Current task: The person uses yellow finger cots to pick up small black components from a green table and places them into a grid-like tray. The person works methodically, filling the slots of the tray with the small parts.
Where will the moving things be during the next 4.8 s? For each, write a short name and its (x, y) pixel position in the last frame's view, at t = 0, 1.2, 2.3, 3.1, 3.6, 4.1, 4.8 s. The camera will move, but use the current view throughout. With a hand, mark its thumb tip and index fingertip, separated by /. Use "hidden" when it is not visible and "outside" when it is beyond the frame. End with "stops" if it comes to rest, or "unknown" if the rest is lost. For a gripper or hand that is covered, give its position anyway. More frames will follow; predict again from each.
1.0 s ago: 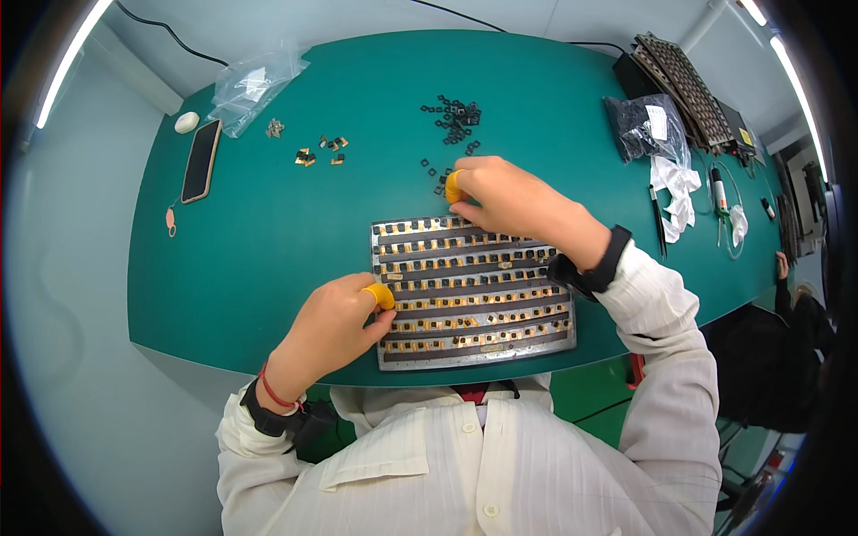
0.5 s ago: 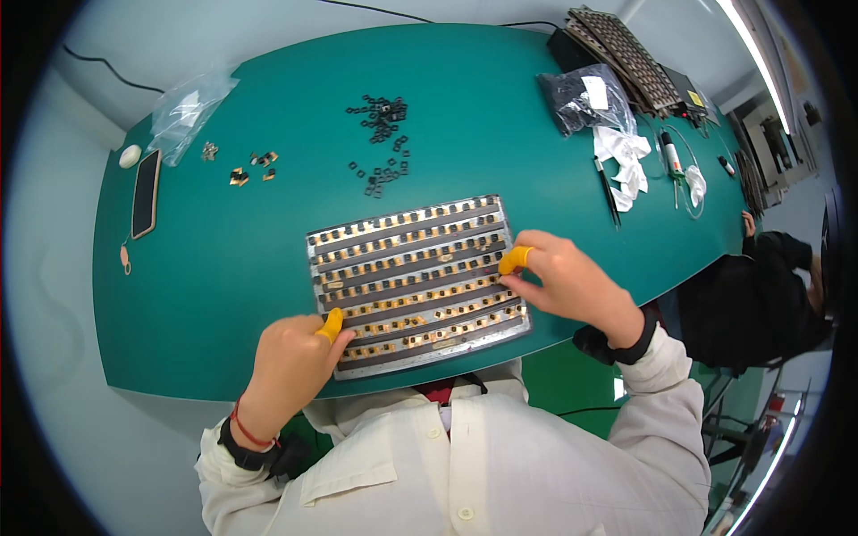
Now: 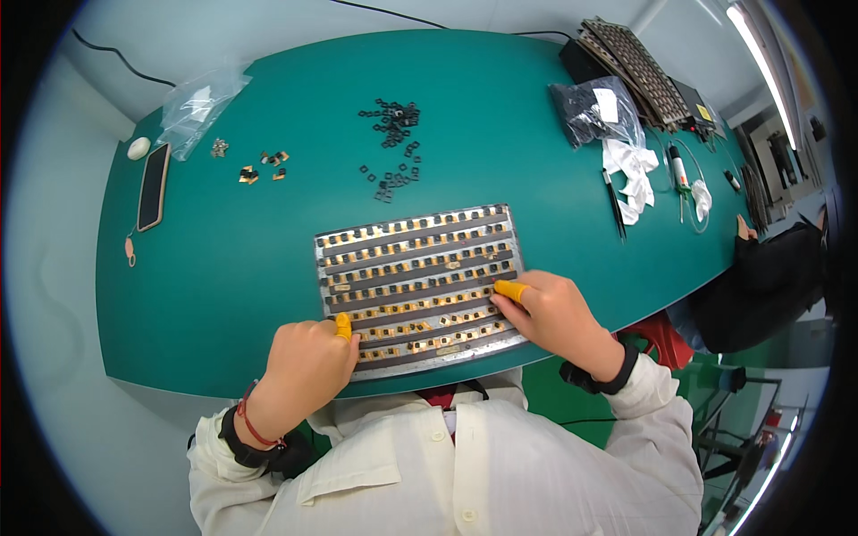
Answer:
small black square component: hidden hidden (408, 200) (482, 290) hidden hidden hidden
small black square component: hidden hidden (358, 306) (364, 334) hidden hidden hidden
left hand: (359, 343)/(332, 356) (340, 199)/(334, 186) (355, 311)/(346, 302) (374, 343)/(341, 352) (377, 199)/(367, 184) (373, 205)/(365, 194) (350, 210)/(343, 199)
right hand: (498, 300)/(511, 298) (391, 203)/(407, 191) (414, 201)/(413, 193) (492, 298)/(502, 294) (481, 313)/(506, 311) (408, 203)/(412, 192) (396, 203)/(400, 193)

